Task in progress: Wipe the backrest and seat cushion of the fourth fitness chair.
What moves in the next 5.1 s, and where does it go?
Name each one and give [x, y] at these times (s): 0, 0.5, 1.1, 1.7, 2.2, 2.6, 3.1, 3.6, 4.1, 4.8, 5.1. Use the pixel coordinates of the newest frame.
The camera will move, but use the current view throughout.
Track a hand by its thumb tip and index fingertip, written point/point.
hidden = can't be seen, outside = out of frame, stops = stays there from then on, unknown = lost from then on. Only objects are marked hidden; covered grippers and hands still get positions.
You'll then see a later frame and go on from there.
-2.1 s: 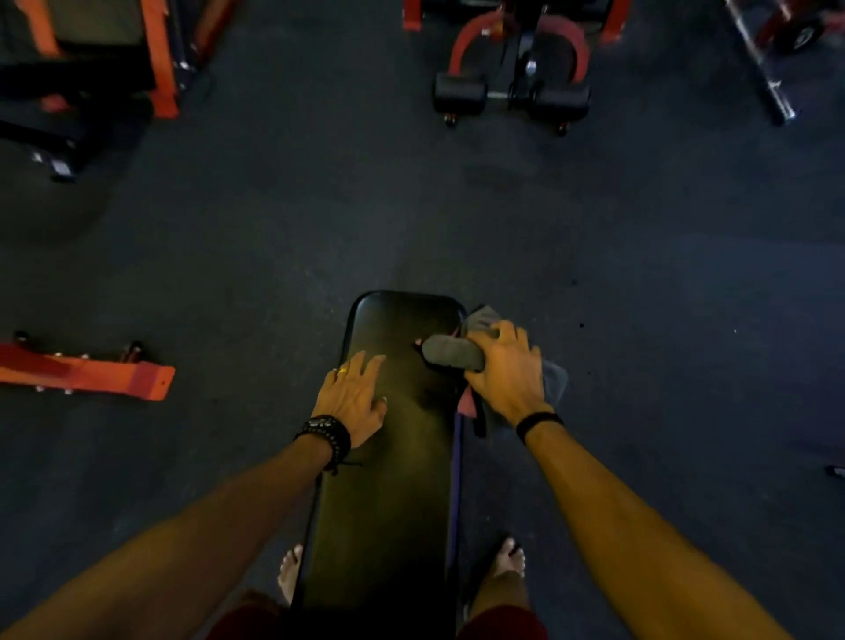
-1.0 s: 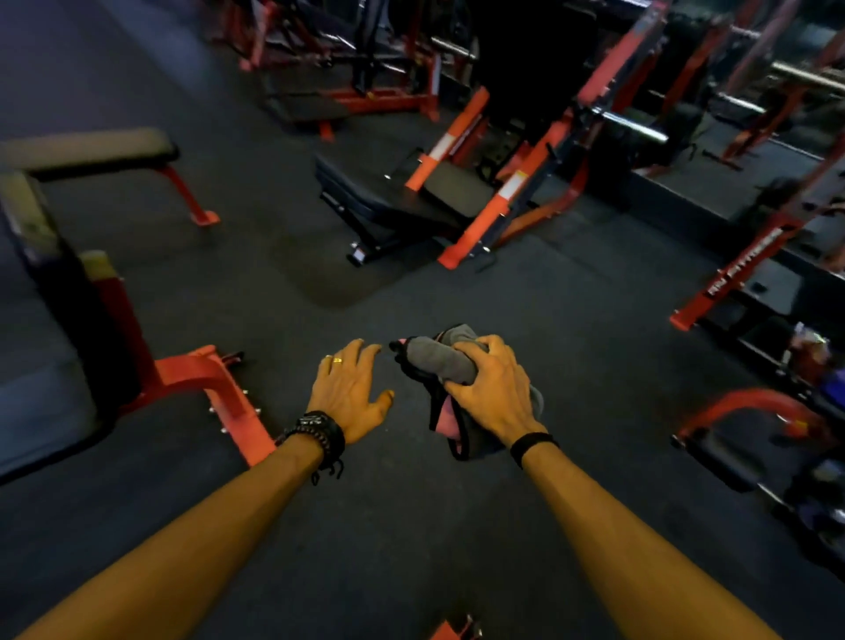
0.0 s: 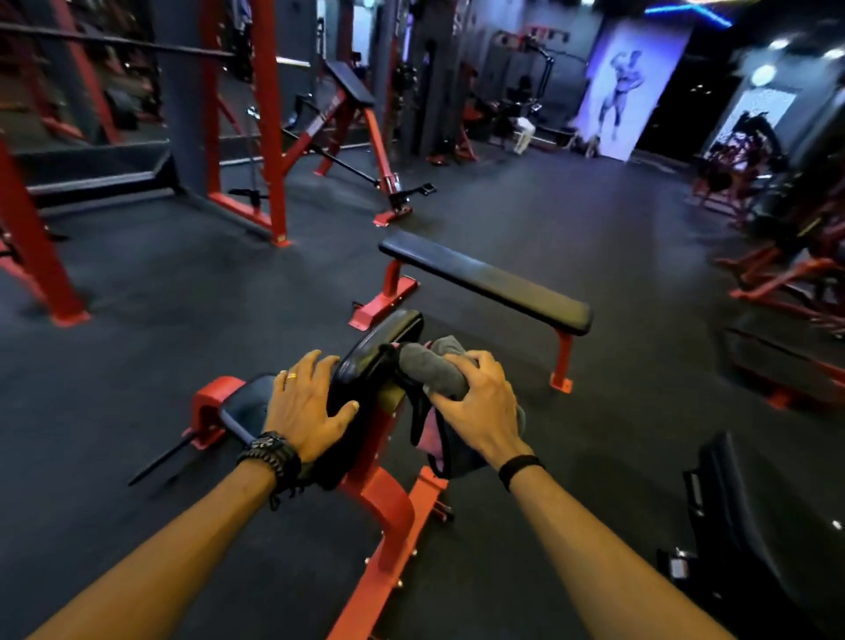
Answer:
grey and pink cleaning cloth: [449, 399] [360, 341] [370, 342] [377, 341] [412, 317] [421, 310] [398, 316] [386, 325] [369, 344] [324, 376] [324, 382]
left hand: [357, 403]/[334, 367] [318, 349]/[277, 342] [358, 340]/[310, 353] [372, 333]/[325, 346] [399, 312]/[364, 331] [427, 320]/[395, 346] [395, 331]/[369, 357] [403, 333]/[390, 368] [402, 299]/[405, 332] [334, 313]/[332, 349] [330, 332]/[330, 363]
right hand: [430, 390]/[443, 358] [317, 366]/[332, 351] [370, 378]/[348, 361] [371, 374]/[351, 357] [426, 335]/[405, 321] [436, 317]/[413, 316] [415, 330]/[395, 322] [404, 330]/[379, 337] [383, 343]/[370, 359] [325, 374]/[319, 391] [323, 379]/[314, 406]

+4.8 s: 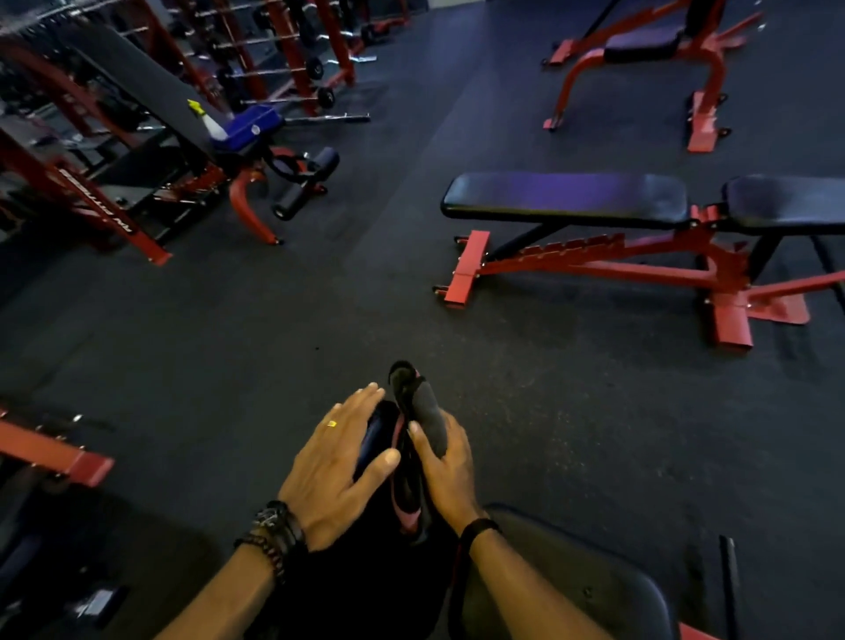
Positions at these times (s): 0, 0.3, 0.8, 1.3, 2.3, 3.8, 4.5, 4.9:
grey and pink cleaning cloth: [416, 435] [418, 439] [448, 464] [459, 469] [471, 513] [449, 590] outside [375, 638]
left hand: [391, 447]/[379, 383] [408, 458]/[386, 389] [412, 472]/[390, 407] [412, 475]/[389, 408] [422, 479]/[388, 403] [418, 491]/[393, 411] stops
right hand: [408, 423]/[415, 412] [413, 423]/[419, 406] [446, 448]/[448, 448] [455, 440]/[451, 460] [474, 493]/[474, 510] [458, 567]/[461, 583] [423, 615]/[425, 626] unknown

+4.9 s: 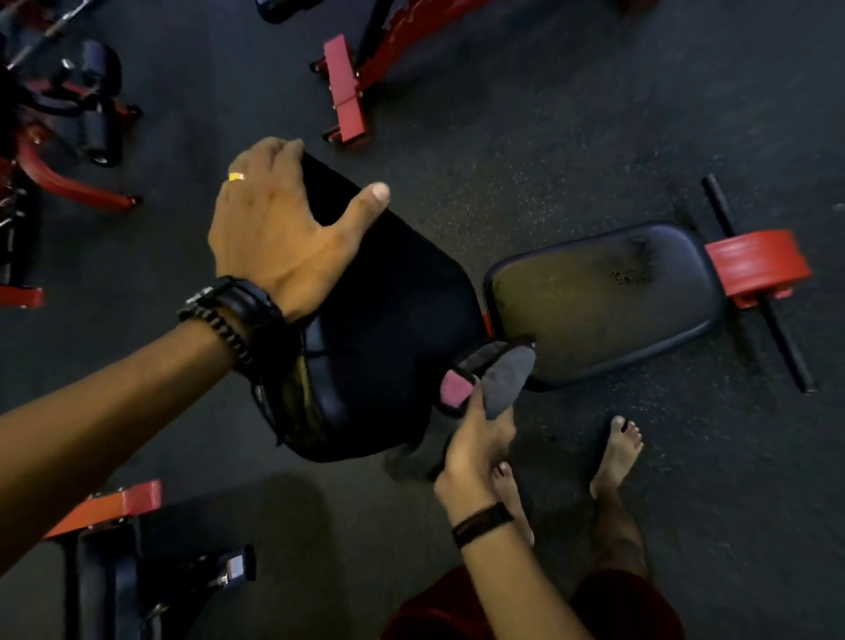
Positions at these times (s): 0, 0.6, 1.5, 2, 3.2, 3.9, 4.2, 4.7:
grey and pink cleaning cloth: [443, 390] [318, 374] [351, 303] [410, 326] [356, 211] [462, 277] [435, 294] [459, 328]
left hand: [380, 178]/[302, 137] [266, 136]/[257, 99] [236, 137]/[243, 130] [257, 141]/[267, 147] [288, 176]/[286, 156] [317, 224]/[280, 154] stops

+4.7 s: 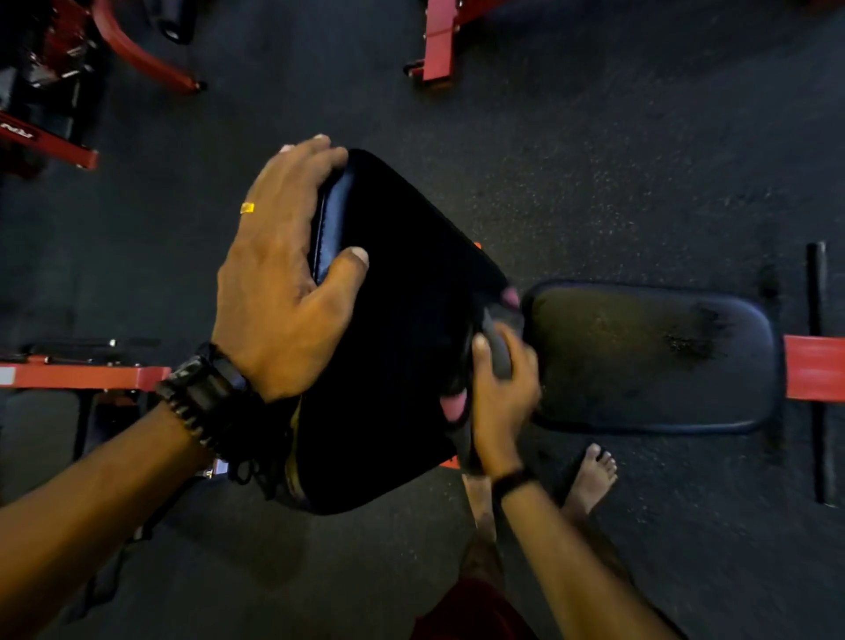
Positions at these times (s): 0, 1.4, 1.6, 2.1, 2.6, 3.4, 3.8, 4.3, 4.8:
grey and pink cleaning cloth: [482, 363] [455, 414] [478, 250] [508, 359] [738, 376] outside outside [818, 357] [606, 303]
left hand: [356, 251]/[338, 151] [306, 213]/[334, 152] [322, 230]/[334, 148] [312, 236]/[329, 145] [539, 397]/[512, 272] outside/[754, 511] [787, 472]/[703, 440] [749, 476]/[679, 458] [625, 386]/[579, 395]
right hand: [477, 338]/[491, 325] [436, 386]/[454, 356] [465, 230]/[481, 215] [470, 335]/[480, 293] [693, 338]/[702, 266] outside outside/[844, 333] [766, 399]/[702, 360] [584, 326]/[560, 306]

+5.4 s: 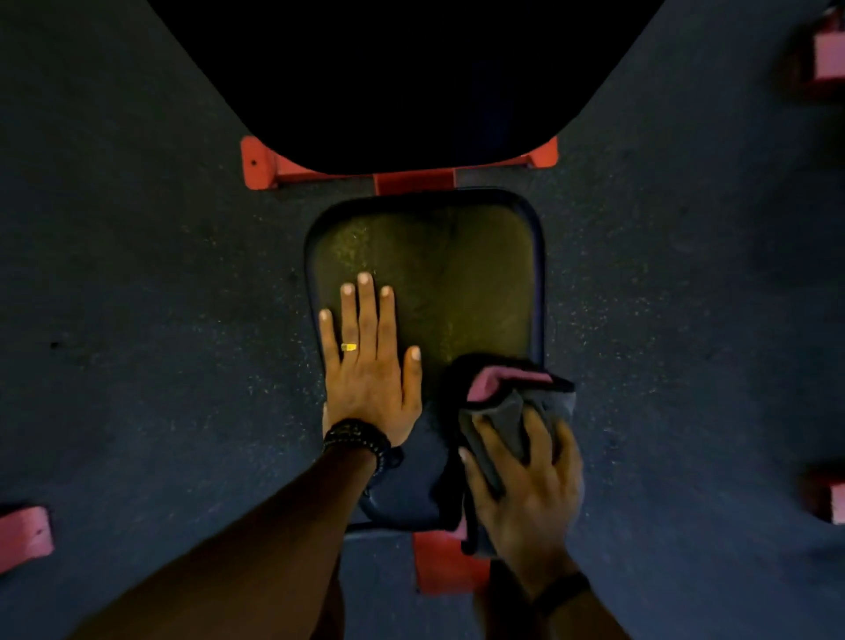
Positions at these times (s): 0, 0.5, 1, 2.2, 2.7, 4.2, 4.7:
grey and pink cleaning cloth: [512, 435] [519, 439] [533, 355] [524, 411] [511, 274] [441, 491] [488, 410]
left hand: [409, 346]/[378, 290] [411, 343]/[379, 288] [410, 342]/[376, 288] [408, 345]/[376, 288] [399, 345]/[376, 294] [257, 355]/[241, 307] [331, 363]/[315, 318]
right hand: [467, 447]/[479, 411] [476, 455]/[488, 416] [494, 360]/[519, 327] [484, 413]/[507, 381] [471, 269]/[493, 229] [404, 541]/[388, 529] [447, 426]/[435, 394]

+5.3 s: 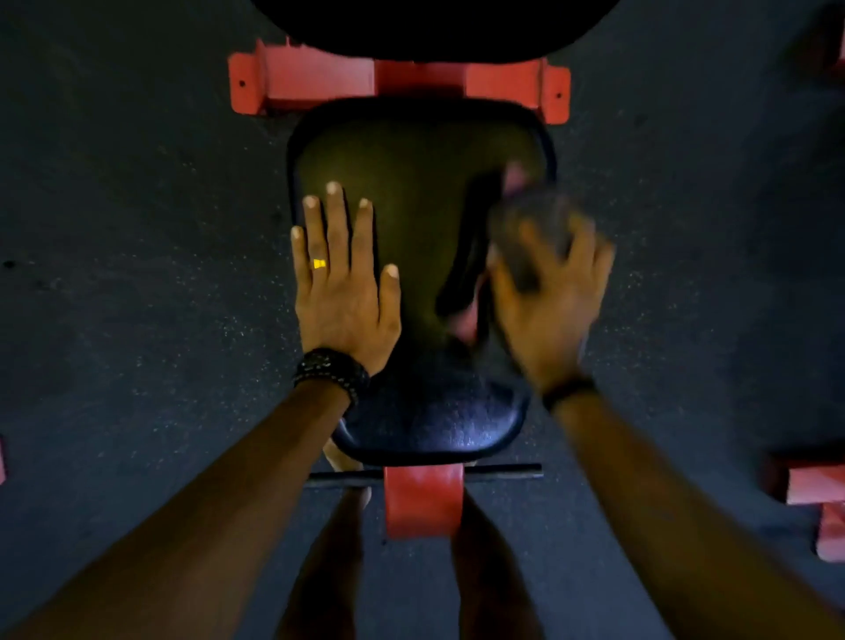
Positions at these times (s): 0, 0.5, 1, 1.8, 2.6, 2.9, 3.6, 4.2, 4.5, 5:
grey and pink cleaning cloth: [515, 271] [533, 314] [530, 354] [370, 417] [334, 168] [340, 155] [535, 239] [520, 380] [493, 500] hidden
left hand: [385, 258]/[357, 202] [390, 260]/[357, 204] [388, 260]/[355, 203] [212, 316]/[181, 267] [166, 245]/[141, 193] [270, 255]/[232, 208] [382, 271]/[349, 225] [353, 371]/[326, 310] [307, 541]/[251, 445] unknown
right hand: [490, 256]/[510, 215] [509, 289]/[543, 271] [502, 335]/[537, 305] [315, 464]/[306, 449] [264, 236]/[269, 199] [274, 196]/[277, 160] [506, 233]/[543, 201] [508, 359]/[553, 331] [448, 445]/[462, 396] unknown

